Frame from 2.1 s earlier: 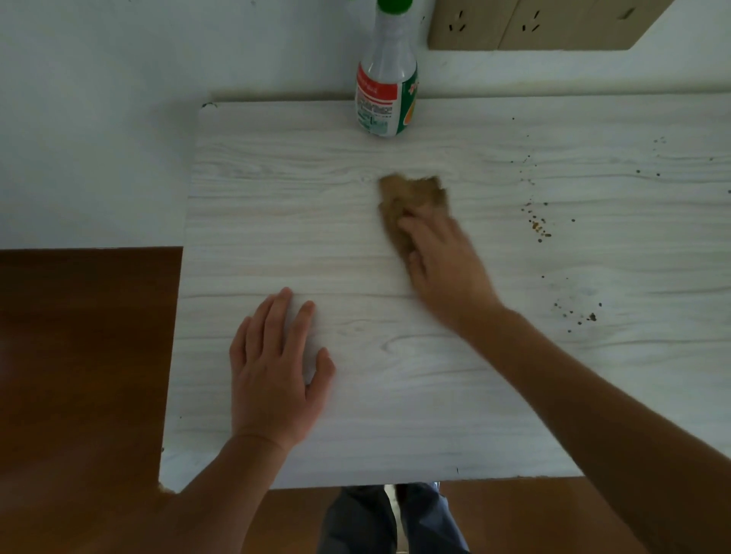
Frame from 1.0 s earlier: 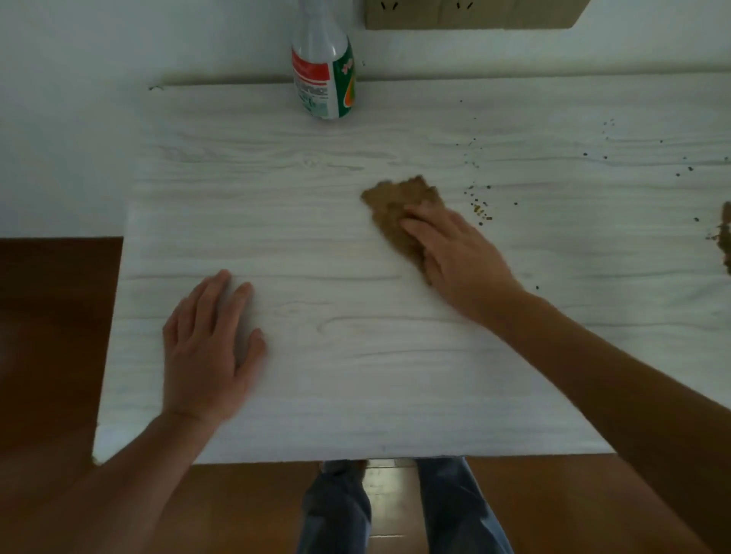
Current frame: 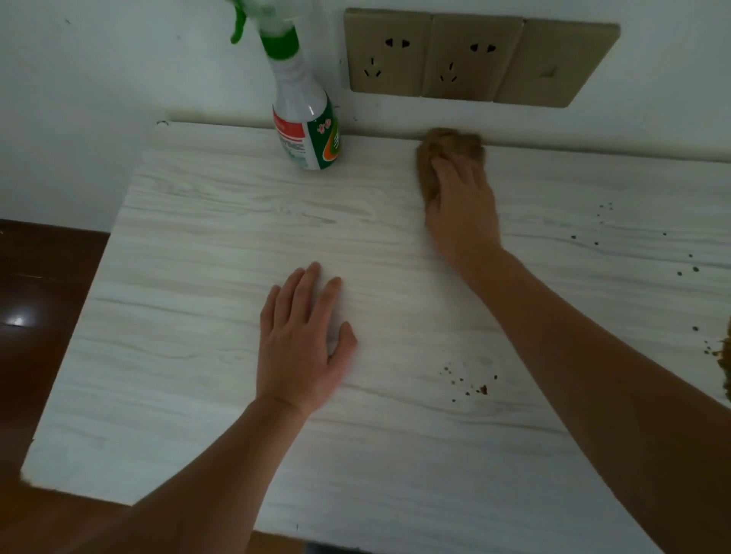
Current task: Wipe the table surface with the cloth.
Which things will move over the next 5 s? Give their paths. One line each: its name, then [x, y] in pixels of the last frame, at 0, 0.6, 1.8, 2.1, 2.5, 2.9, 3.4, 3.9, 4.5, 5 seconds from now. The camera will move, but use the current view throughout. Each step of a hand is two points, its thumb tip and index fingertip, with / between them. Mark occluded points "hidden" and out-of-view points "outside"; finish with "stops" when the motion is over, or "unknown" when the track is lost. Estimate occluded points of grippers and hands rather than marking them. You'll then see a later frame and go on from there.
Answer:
brown cleaning cloth: [449, 161] [469, 159] [512, 207] [502, 225] [449, 369] [437, 361] [492, 390] [396, 400] [318, 460] [211, 449]
left hand: [342, 323]/[331, 280] [341, 322]/[330, 279] [342, 321]/[329, 279] [342, 321]/[328, 278] [343, 322]/[332, 279] [343, 325]/[333, 287] [248, 417]/[250, 368] [248, 415]/[249, 366] [229, 415]/[233, 370] [106, 461]/[94, 418]
right hand: [439, 196]/[437, 163] [456, 182]/[458, 153] [522, 241]/[509, 209] [490, 268]/[488, 231] [472, 421]/[449, 375] [428, 413]/[425, 359] [483, 430]/[490, 379] [409, 446]/[398, 393] [332, 521]/[320, 458] [207, 502]/[203, 444]

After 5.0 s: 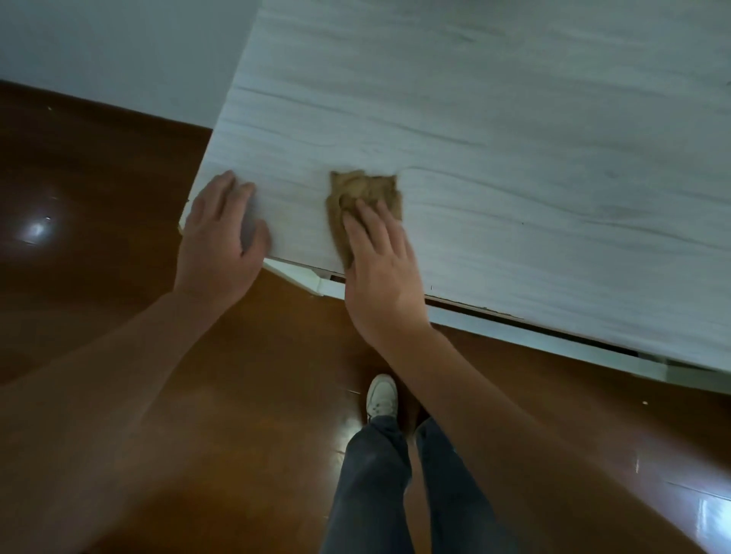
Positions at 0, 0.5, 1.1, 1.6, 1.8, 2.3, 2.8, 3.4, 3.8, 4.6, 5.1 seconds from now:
brown cleaning cloth: [363, 211] [443, 175] [560, 212] [575, 224] [598, 214] [614, 194] outside outside [723, 57] outside outside
left hand: [261, 220]/[247, 186] [266, 218]/[250, 186] [444, 205]/[439, 167] [530, 210]/[520, 174] [525, 213]/[520, 173] [523, 212]/[518, 172] [661, 134]/[641, 100] [635, 137]/[620, 101] stops
right hand: [356, 257]/[354, 209] [427, 210]/[435, 174] [560, 250]/[556, 213] [568, 263]/[564, 229] [607, 250]/[593, 218] [613, 237]/[601, 202] outside outside [730, 95]/[698, 77] outside/[726, 99] outside/[721, 132]

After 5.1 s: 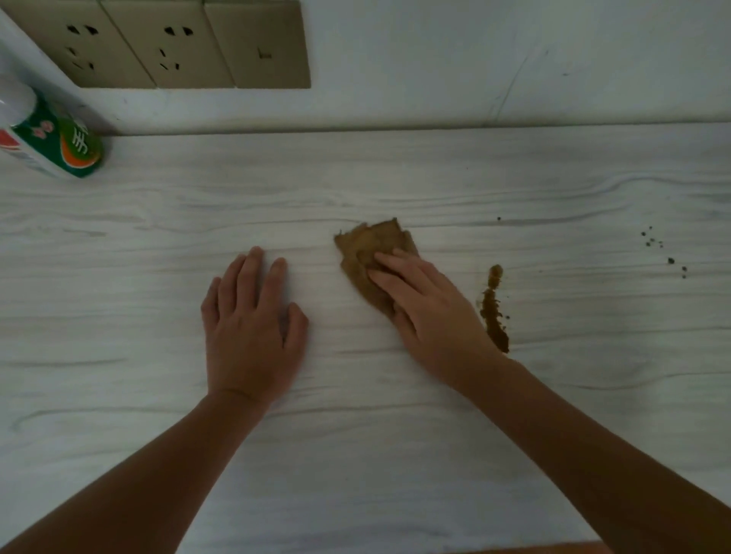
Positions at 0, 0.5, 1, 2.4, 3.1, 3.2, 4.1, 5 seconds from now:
brown cleaning cloth: [378, 262] [499, 155] [497, 149] [491, 241] [422, 335] [410, 380] [561, 354] [462, 375]
left hand: [290, 306]/[272, 261] [290, 304]/[271, 262] [289, 306]/[272, 262] [289, 308]/[274, 263] [289, 308]/[276, 264] [290, 308]/[277, 264] [372, 426]/[365, 370] [374, 423]/[364, 365]
right hand: [397, 304]/[374, 272] [489, 187]/[488, 152] [490, 177]/[489, 143] [506, 286]/[486, 251] [441, 390]/[418, 346] [433, 437]/[407, 394] [558, 395]/[557, 347] [449, 418]/[452, 370]

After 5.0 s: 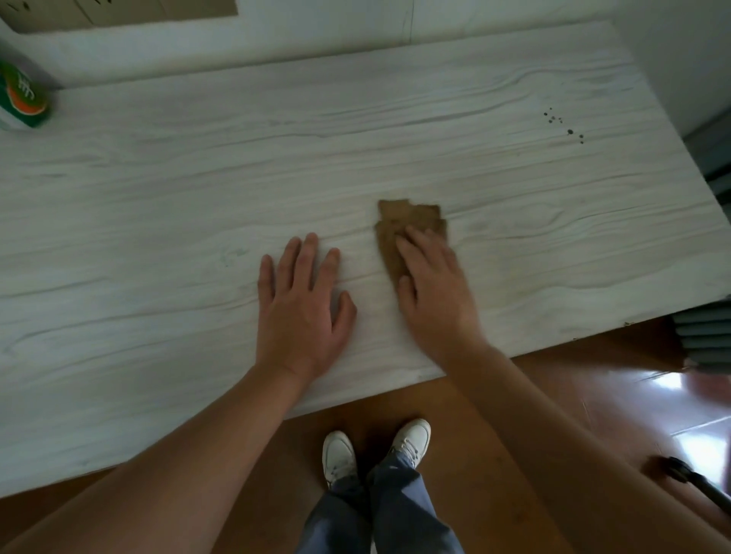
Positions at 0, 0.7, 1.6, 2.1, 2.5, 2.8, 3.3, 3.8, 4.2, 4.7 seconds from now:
brown cleaning cloth: [411, 239] [454, 236] [350, 324] [287, 320] [257, 315] [214, 338] [202, 272] [275, 323] [433, 248] [422, 255]
left hand: [344, 292]/[328, 251] [343, 292]/[328, 252] [147, 366]/[141, 329] [138, 372]/[135, 333] [143, 372]/[135, 334] [143, 371]/[136, 333] [138, 369]/[134, 330] [137, 372]/[134, 332] [171, 358]/[154, 329] [348, 297]/[330, 268]
right hand: [406, 275]/[403, 240] [443, 271]/[446, 231] [345, 360]/[341, 317] [298, 352]/[284, 312] [262, 357]/[250, 315] [231, 369]/[215, 334] [207, 311]/[195, 272] [292, 356]/[271, 319] [440, 277]/[426, 243] [448, 284]/[418, 257]

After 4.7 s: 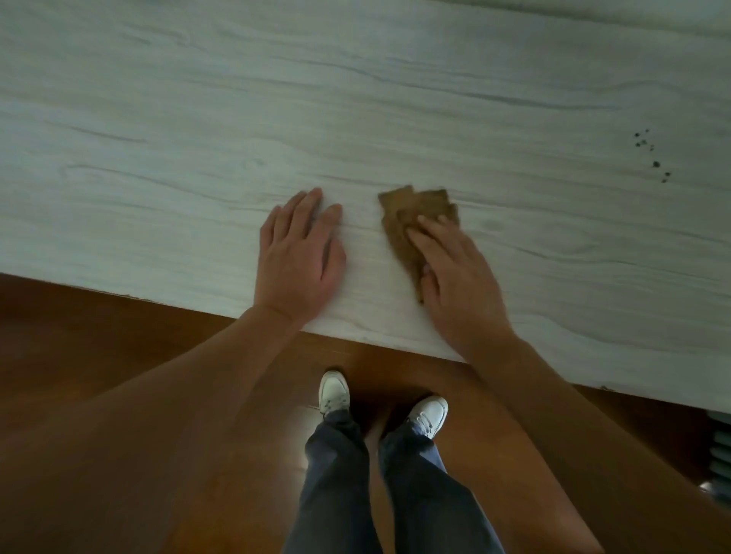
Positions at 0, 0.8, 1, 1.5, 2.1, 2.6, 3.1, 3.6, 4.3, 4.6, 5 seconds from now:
brown cleaning cloth: [419, 230] [381, 286] [451, 280] [468, 284] [656, 248] [711, 226] outside outside outside [705, 82] outside
left hand: [333, 240]/[331, 208] [337, 239]/[332, 205] [337, 240]/[332, 206] [335, 241]/[332, 209] [539, 238]/[521, 196] [541, 207]/[532, 169] stops
right hand: [431, 267]/[416, 231] [370, 330]/[372, 290] [440, 316]/[446, 277] [468, 327]/[462, 286] [655, 283]/[648, 245] [698, 258]/[703, 221] [720, 184]/outside outside outside [700, 120]/[686, 94] outside

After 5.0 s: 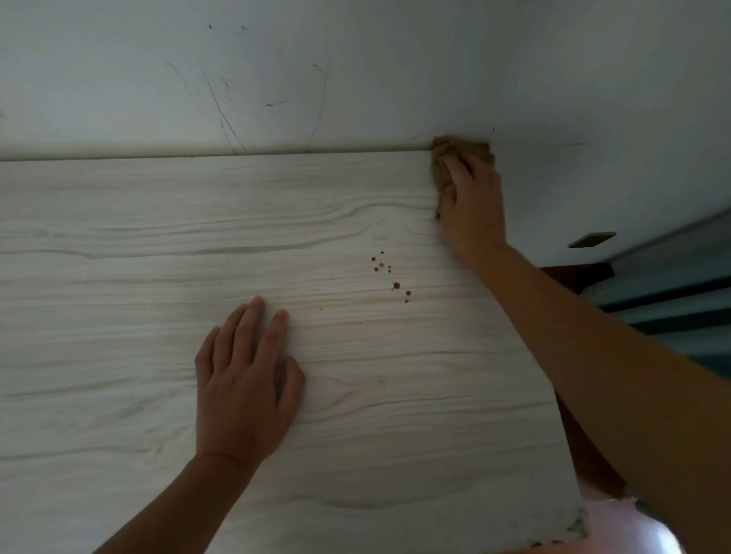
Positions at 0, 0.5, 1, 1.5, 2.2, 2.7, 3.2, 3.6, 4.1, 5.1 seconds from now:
brown cleaning cloth: [460, 167] [444, 205] [380, 295] [359, 280] [428, 251] [456, 223] [376, 382] [363, 255] [278, 450] [288, 462]
left hand: [285, 359]/[274, 316] [286, 358]/[274, 313] [287, 359]/[274, 314] [287, 358]/[275, 314] [287, 360]/[273, 315] [286, 359]/[274, 313] [286, 358]/[273, 314] [286, 358]/[273, 314] [173, 397]/[168, 348] [174, 397]/[167, 350]
right hand: [452, 191]/[447, 161] [451, 230]/[439, 199] [403, 338]/[376, 302] [365, 320]/[349, 283] [433, 286]/[419, 253] [465, 251]/[451, 218] [402, 422]/[374, 386] [359, 292]/[353, 252] [297, 447]/[288, 394] [298, 461]/[294, 410]

